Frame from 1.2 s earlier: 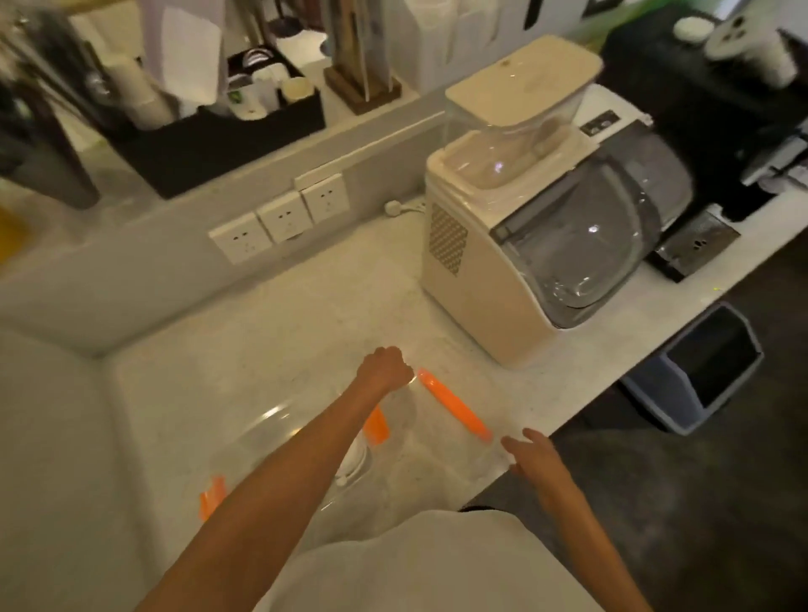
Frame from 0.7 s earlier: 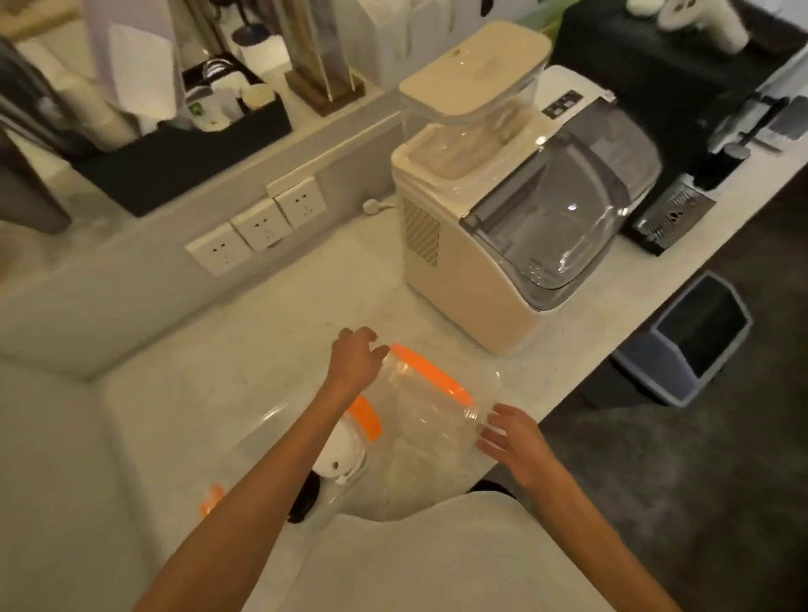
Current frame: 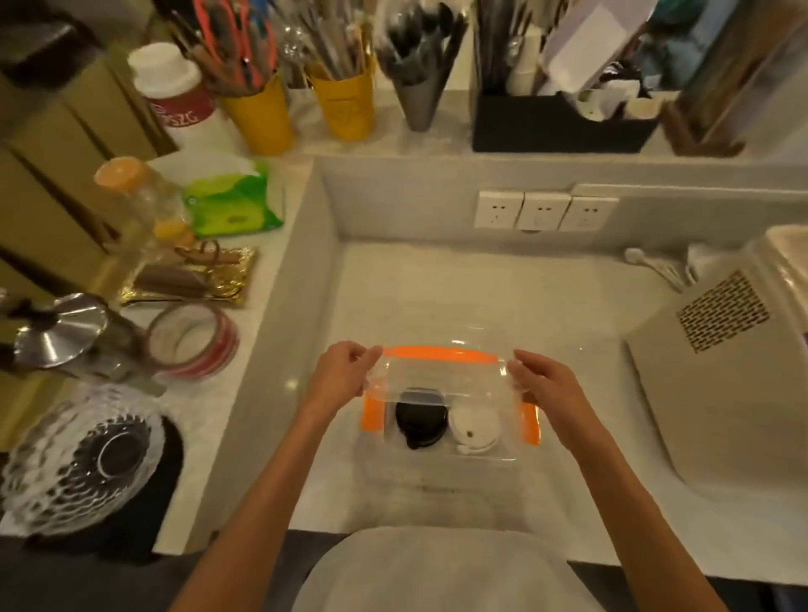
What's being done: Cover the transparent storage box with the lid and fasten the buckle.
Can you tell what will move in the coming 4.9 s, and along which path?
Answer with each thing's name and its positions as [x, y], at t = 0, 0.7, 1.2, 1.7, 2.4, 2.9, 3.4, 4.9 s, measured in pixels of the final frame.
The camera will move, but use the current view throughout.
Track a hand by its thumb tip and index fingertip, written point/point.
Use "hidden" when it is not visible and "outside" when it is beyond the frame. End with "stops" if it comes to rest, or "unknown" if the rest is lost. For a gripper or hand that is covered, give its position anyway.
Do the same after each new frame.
clear lid with orange handle: [441, 362] [452, 403] [451, 403] [453, 401] [453, 400] [452, 401] [453, 399] [384, 224]
transparent storage box with orange buckles: [449, 423] [449, 423] [450, 417] [452, 416] [453, 414] [452, 415] [452, 413] [385, 242]
left hand: [378, 344]/[371, 359] [388, 399]/[386, 400] [392, 402]/[376, 391] [391, 395]/[383, 400] [391, 396]/[382, 393] [392, 398]/[382, 399] [396, 410]/[375, 386] [343, 242]/[350, 248]
right hand: [512, 363]/[514, 351] [517, 419]/[529, 396] [518, 419]/[528, 393] [518, 413]/[528, 390] [515, 412]/[516, 415] [517, 413]/[523, 410] [526, 414]/[522, 397] [432, 239]/[437, 235]

